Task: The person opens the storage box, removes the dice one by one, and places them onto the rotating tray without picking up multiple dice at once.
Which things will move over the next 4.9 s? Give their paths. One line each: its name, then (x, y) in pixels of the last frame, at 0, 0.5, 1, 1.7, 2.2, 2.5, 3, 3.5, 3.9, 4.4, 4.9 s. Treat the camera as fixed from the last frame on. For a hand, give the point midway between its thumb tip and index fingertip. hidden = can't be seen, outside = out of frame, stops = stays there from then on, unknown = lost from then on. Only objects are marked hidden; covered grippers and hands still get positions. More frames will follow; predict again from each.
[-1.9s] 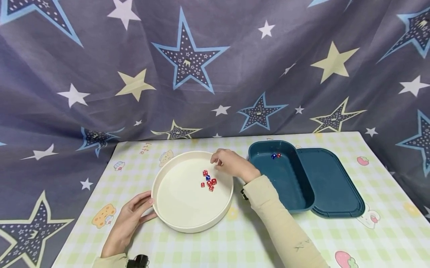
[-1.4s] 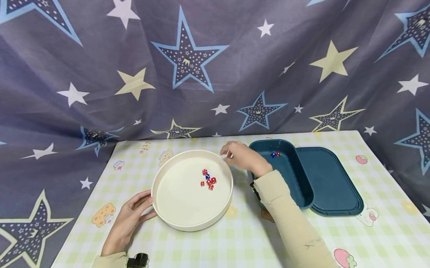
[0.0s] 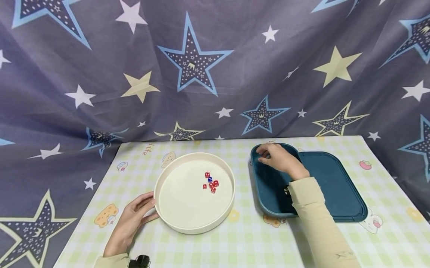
blue die with white pips: hidden hidden (277, 158) (273, 163) (268, 165) (265, 163) (257, 158) (247, 158) (239, 161) (225, 169) (215, 181)
right hand: (251, 156) (261, 156) (267, 158) (263, 165) (261, 164) (258, 162) (249, 158) (240, 159) (232, 162) (218, 171) (208, 182)

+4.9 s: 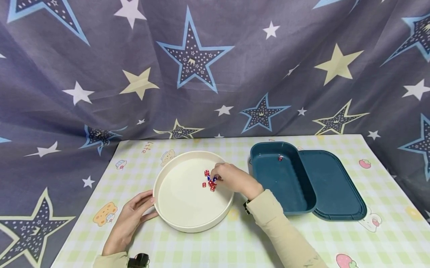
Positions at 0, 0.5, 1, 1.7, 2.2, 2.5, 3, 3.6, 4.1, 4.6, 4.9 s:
blue die with white pips: (214, 179) (207, 185) (202, 193) stops
small red die with white pips: (280, 158) (280, 158) (280, 158) (280, 158) (280, 158) (280, 158) hidden hidden hidden (275, 163) (273, 164)
right hand: (208, 181) (201, 186) (203, 183) (217, 169) (226, 164) (233, 162) (245, 159) (259, 153) (267, 153) (268, 161) (267, 163)

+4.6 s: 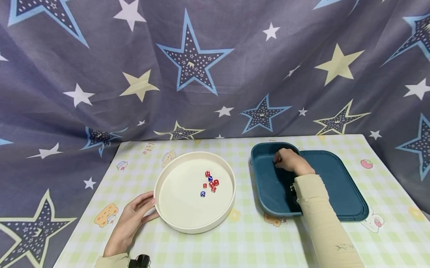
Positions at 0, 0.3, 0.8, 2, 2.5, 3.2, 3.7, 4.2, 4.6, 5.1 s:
small red die with white pips: (275, 164) (273, 165) (267, 161) (245, 154) (233, 156) (223, 164) (219, 168) (217, 175) stops
right hand: (269, 162) (267, 164) (261, 160) (238, 155) (226, 158) (216, 165) (212, 169) (210, 171) stops

